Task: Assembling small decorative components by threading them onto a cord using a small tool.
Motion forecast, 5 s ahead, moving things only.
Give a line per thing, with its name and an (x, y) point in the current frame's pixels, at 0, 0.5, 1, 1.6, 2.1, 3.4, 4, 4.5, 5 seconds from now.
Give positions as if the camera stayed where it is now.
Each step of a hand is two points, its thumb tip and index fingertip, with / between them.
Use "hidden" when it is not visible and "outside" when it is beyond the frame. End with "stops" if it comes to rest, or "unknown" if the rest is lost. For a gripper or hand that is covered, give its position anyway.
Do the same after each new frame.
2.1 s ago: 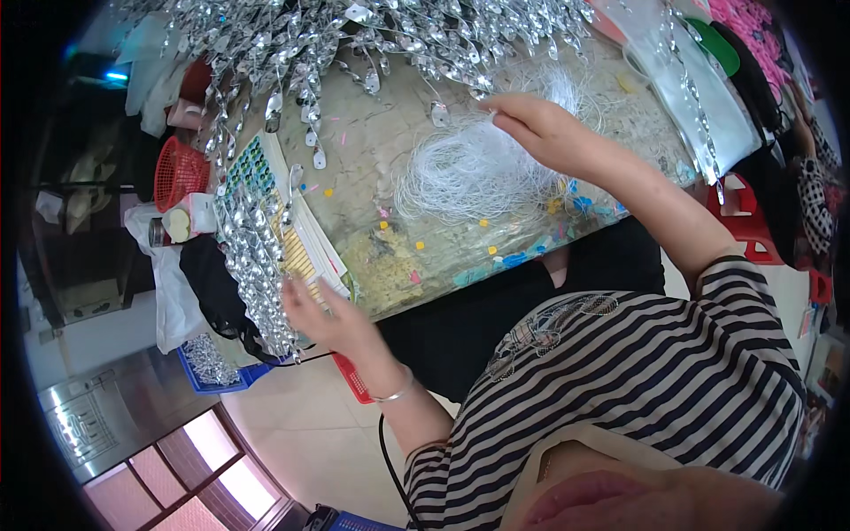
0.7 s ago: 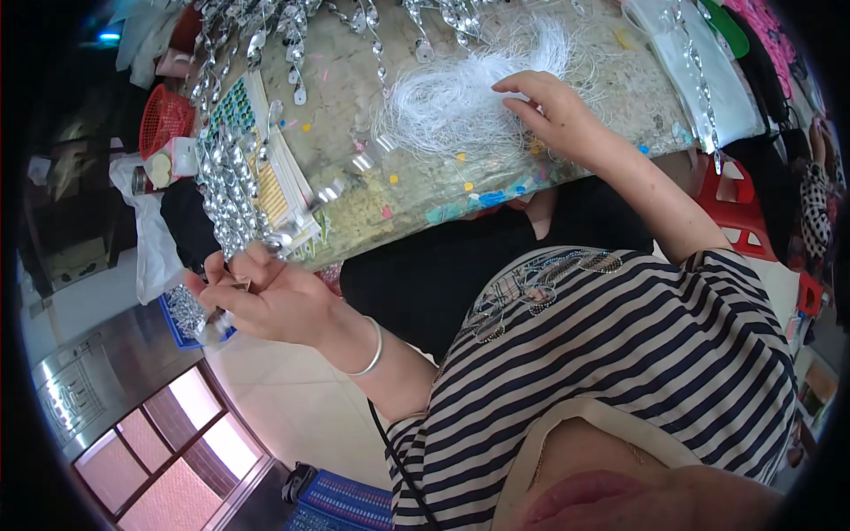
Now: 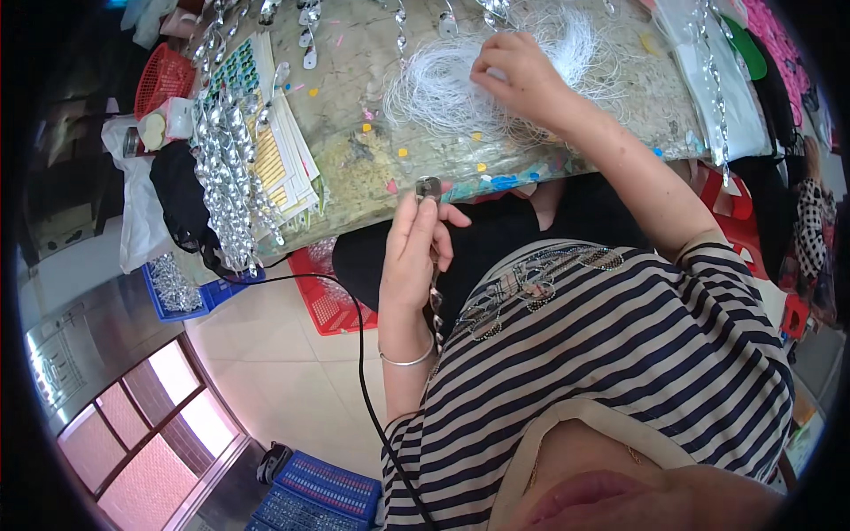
silver twisted spiral ornament: (434, 272) (456, 203) (468, 216) (465, 200) (461, 227) (461, 214) (466, 208) stops
short white string: hidden (521, 34) (572, 53) (506, 164) (493, 211) (494, 218) (481, 193) stops
left hand: (429, 199)/(446, 184) (455, 210)/(466, 198) (467, 225)/(471, 208) (487, 205)/(474, 180) (484, 237)/(484, 233) (482, 222)/(484, 219) (478, 228)/(465, 193) (476, 226)/(469, 199) (474, 227)/(468, 204)
right hand: (482, 79)/(479, 69) (536, 39)/(528, 32) (587, 54)/(580, 51) (526, 158)/(522, 162) (506, 191)/(505, 197) (508, 218)/(505, 219) (502, 188)/(496, 189) (501, 182)/(499, 182) (499, 184)/(500, 183)

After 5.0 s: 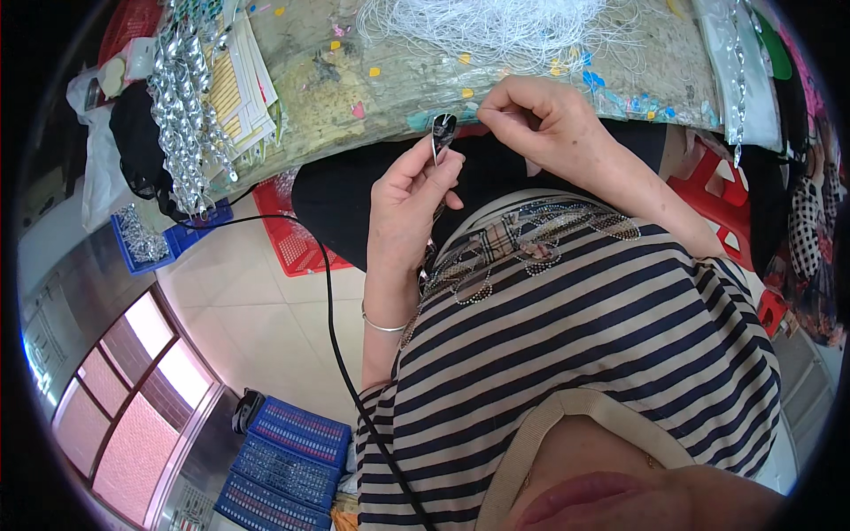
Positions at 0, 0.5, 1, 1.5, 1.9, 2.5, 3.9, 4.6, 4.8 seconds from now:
silver twisted spiral ornament: (440, 138) (439, 138) (441, 140) (449, 147) (440, 181) (444, 200) (437, 210) (362, 289) (363, 289)
short white string: (465, 115) (462, 119) (455, 136) (458, 128) (454, 137) (449, 141) (462, 125) (469, 126) (476, 129)
left hand: (453, 163)/(448, 135) (453, 163)/(449, 137) (456, 166)/(449, 136) (463, 172)/(449, 126) (463, 181)/(456, 139) (462, 159)/(469, 147) (456, 154)/(466, 147) (462, 171)/(474, 164) (461, 170)/(473, 162)
right hand: (488, 113)/(490, 113) (485, 122)/(487, 121) (478, 146)/(482, 142) (474, 137)/(476, 128) (459, 132)/(460, 122) (456, 129)/(455, 127) (473, 91)/(465, 98) (469, 63)/(457, 82) (459, 77)/(448, 94)

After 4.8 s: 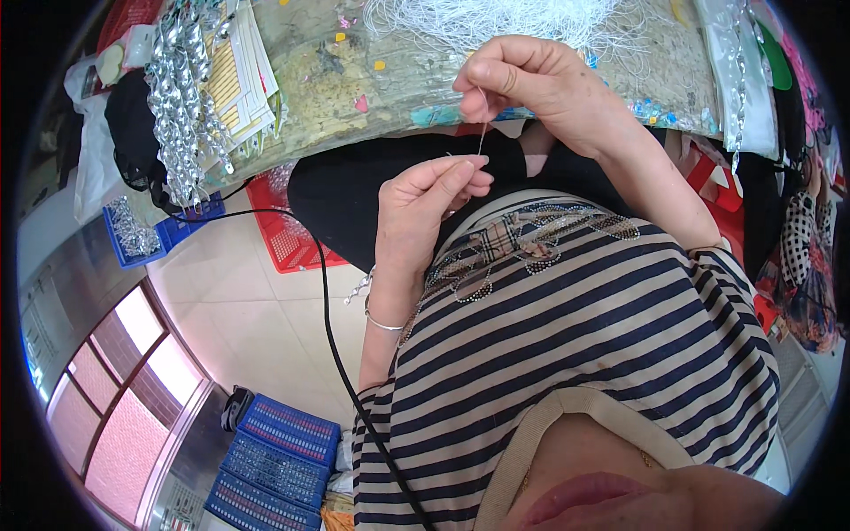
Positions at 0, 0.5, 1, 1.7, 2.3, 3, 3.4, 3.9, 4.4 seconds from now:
short white string: (483, 126) (466, 153) (451, 147) (458, 120) (471, 139) (466, 128) (469, 126) (449, 135) (451, 132)
left hand: (466, 167)/(478, 159) (465, 159)/(476, 152) (474, 163)/(480, 151) (445, 139)/(455, 131) (462, 152)/(466, 143) (450, 154)/(449, 139) (435, 152)/(433, 139) (447, 149)/(447, 137) (445, 143)/(450, 139)
right hand: (471, 72)/(459, 89) (460, 144)/(455, 141) (460, 144)/(459, 140) (491, 92)/(475, 103) (479, 128)/(472, 127) (491, 95)/(491, 100) (502, 99)/(503, 124) (473, 148)/(474, 142) (474, 133)/(475, 128)

